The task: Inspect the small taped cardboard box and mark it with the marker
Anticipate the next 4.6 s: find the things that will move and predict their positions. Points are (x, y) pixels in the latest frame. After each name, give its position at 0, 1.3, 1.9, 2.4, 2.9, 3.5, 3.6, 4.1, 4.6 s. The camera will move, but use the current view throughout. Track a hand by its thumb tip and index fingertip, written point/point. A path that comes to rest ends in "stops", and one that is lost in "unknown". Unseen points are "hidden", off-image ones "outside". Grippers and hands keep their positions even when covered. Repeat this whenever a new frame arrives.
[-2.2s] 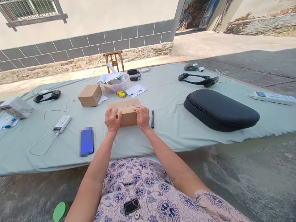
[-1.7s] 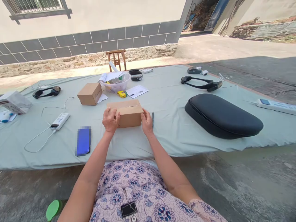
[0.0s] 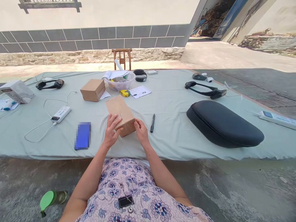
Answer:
taped cardboard box with black scribbles: (121, 115) (125, 121) (127, 121) (124, 121) (130, 123) (133, 120) (132, 119) (130, 121) (129, 124)
left hand: (122, 127)/(121, 119) (125, 130)/(108, 117) (118, 127)/(113, 122) (111, 125)/(106, 119) (105, 122)/(109, 117) (121, 128)/(111, 115) (119, 127)/(111, 116) (121, 130)/(109, 116) (117, 125)/(106, 117)
right hand: (135, 121)/(134, 118) (126, 134)/(138, 116) (133, 128)/(132, 127) (123, 136)/(128, 129) (151, 126)/(149, 117) (148, 124)/(154, 117) (140, 127)/(155, 115) (143, 126)/(150, 119) (145, 125)/(147, 121)

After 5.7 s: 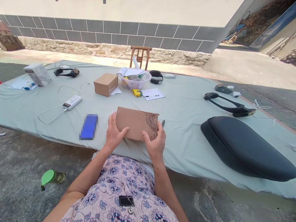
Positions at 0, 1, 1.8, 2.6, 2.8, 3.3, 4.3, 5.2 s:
taped cardboard box with black scribbles: (136, 124) (136, 120) (139, 119) (144, 116) (143, 117) (142, 114) stops
black marker: (163, 124) (163, 124) hidden hidden hidden hidden (164, 136) (173, 131)
left hand: (128, 127)/(116, 112) (126, 128)/(118, 112) (122, 124)/(118, 118) (127, 122)/(122, 111) (134, 118)/(128, 101) (133, 112)/(136, 106) (136, 116)/(135, 106) (138, 121)/(134, 103)
right hand: (143, 131)/(157, 121) (146, 134)/(152, 121) (159, 132)/(161, 121) (155, 117)/(149, 113) (157, 113)/(149, 112) (157, 109)/(149, 111) (163, 134)/(164, 132) (162, 126)/(163, 121)

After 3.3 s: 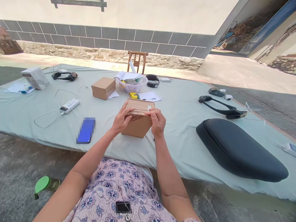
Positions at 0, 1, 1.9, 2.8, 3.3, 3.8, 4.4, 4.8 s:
black marker: hidden (160, 139) (166, 135) (160, 133) stops
smartphone with blue screen: (86, 130) (86, 130) (86, 130) (86, 130) (87, 129) (94, 131) (112, 125) (130, 125)
left hand: (130, 115)/(133, 109) (133, 120)/(132, 110) (135, 124)/(130, 106) (115, 129)/(112, 116) (84, 128)/(83, 128) (89, 128)/(90, 127) (106, 123)/(103, 120) (122, 124)/(120, 120)
right hand: (153, 112)/(146, 115) (160, 137)/(160, 135) (158, 130)/(159, 125) (162, 138)/(157, 129) (162, 136)/(157, 127) (166, 135)/(167, 128) (161, 135)/(159, 132) (130, 148)/(130, 135)

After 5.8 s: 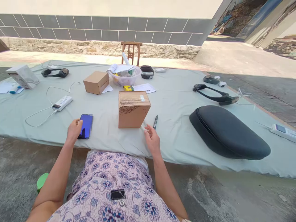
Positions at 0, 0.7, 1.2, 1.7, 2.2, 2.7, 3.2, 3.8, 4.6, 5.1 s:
taped cardboard box with black scribbles: (133, 109) (133, 111) (121, 116) (122, 116) (124, 117) (132, 117) (124, 117) (113, 116) (123, 121) (124, 120)
left hand: (82, 120)/(81, 120) (125, 117)/(118, 104) (109, 116)/(104, 107) (118, 117)/(114, 111) (116, 117)/(113, 112) (117, 124)/(118, 123) (122, 124)/(116, 110) (106, 120)/(103, 113) (115, 122)/(106, 114) (115, 126)/(108, 116)
right hand: (145, 131)/(146, 125) (144, 126)/(151, 117) (126, 125)/(126, 118) (126, 118)/(129, 118) (138, 129)/(139, 123) (150, 128)/(152, 119) (139, 128)/(138, 120) (132, 132)/(135, 123) (132, 129)/(142, 126) (143, 128)/(154, 119)

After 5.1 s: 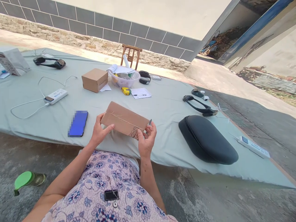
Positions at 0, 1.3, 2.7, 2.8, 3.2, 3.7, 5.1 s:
left hand: (113, 125)/(106, 115) (108, 126)/(103, 112) (112, 126)/(107, 119) (112, 127)/(106, 118) (112, 124)/(105, 122) (119, 127)/(102, 116) (122, 137)/(117, 143)
right hand: (139, 130)/(151, 122) (142, 129)/(149, 123) (140, 129)/(148, 123) (140, 129)/(146, 124) (134, 130)/(140, 131) (127, 130)/(135, 131) (137, 120)/(134, 115)

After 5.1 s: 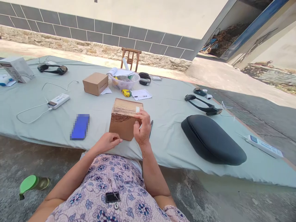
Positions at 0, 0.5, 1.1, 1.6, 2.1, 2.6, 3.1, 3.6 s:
left hand: (123, 139)/(118, 145) (128, 115)/(118, 104) (115, 117)/(113, 106) (115, 123)/(113, 107) (115, 124)/(114, 107) (116, 116)/(115, 107) stops

